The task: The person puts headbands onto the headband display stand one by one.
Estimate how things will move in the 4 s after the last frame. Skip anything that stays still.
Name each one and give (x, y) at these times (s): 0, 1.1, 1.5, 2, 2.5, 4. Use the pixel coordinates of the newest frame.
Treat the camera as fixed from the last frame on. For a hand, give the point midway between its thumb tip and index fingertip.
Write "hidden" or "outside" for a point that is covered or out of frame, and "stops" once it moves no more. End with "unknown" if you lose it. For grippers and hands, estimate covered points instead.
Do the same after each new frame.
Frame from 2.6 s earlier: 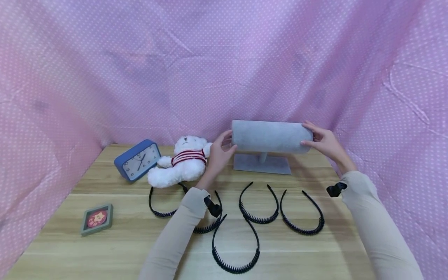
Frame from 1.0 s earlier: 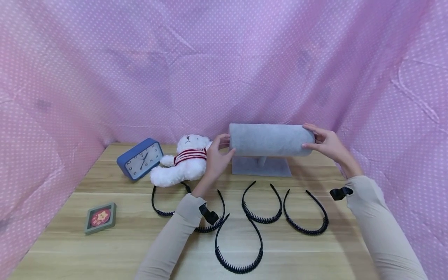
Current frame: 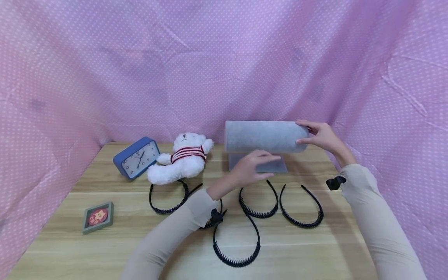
black toothed headband: (304, 226) (306, 225) (307, 222) (303, 211) (298, 198) (282, 170)
left hand: (277, 168) (289, 217) (289, 213) (288, 205) (288, 197) (270, 176)

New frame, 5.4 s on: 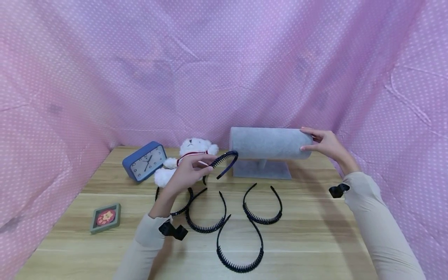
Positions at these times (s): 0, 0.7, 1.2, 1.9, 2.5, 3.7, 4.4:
black toothed headband: (227, 155) (217, 138) (222, 126) (232, 133) (235, 139) (241, 139) (244, 139)
left hand: (213, 165) (203, 149) (214, 139) (228, 139) (231, 141) (232, 127) (238, 129)

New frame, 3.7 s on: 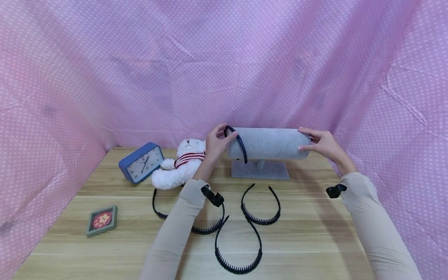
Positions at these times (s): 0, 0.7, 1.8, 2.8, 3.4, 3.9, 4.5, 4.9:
grey velvet headband display stand: (270, 144) (270, 144) hidden (270, 144) (273, 144) (276, 144) (279, 143) (274, 142)
black toothed headband: (239, 139) (242, 139) (248, 140) (258, 138) (265, 140) (268, 139) (272, 139) (282, 141)
left hand: (230, 128) (236, 129) (247, 138) (257, 139) (266, 141) (269, 139) (274, 139) (283, 139)

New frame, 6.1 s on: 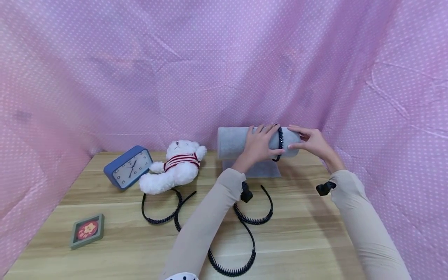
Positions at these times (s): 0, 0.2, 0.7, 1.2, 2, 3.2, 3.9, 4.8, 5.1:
grey velvet headband display stand: (238, 143) (238, 142) (258, 138) (258, 142) stops
black toothed headband: (255, 222) (255, 222) (255, 222) (255, 222) (259, 221) (266, 194) (264, 185) (248, 165) (231, 163)
left hand: (281, 138) (279, 139) (272, 162) (265, 200) (258, 225) (260, 199) (260, 184) (246, 170) (230, 166)

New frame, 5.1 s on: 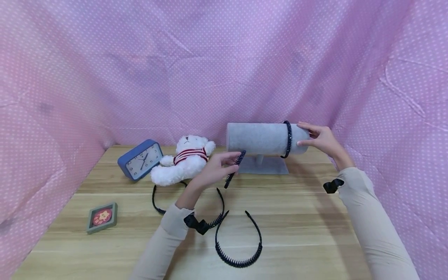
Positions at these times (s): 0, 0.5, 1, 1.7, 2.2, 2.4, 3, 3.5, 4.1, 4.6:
black toothed headband: (240, 158) (224, 156) (215, 144) (224, 130) (230, 130) (230, 130) (230, 131) (233, 132) (235, 134) (240, 134)
left hand: (239, 161) (222, 158) (211, 146) (222, 132) (228, 129) (228, 129) (230, 131) (233, 129) (236, 131) (243, 132)

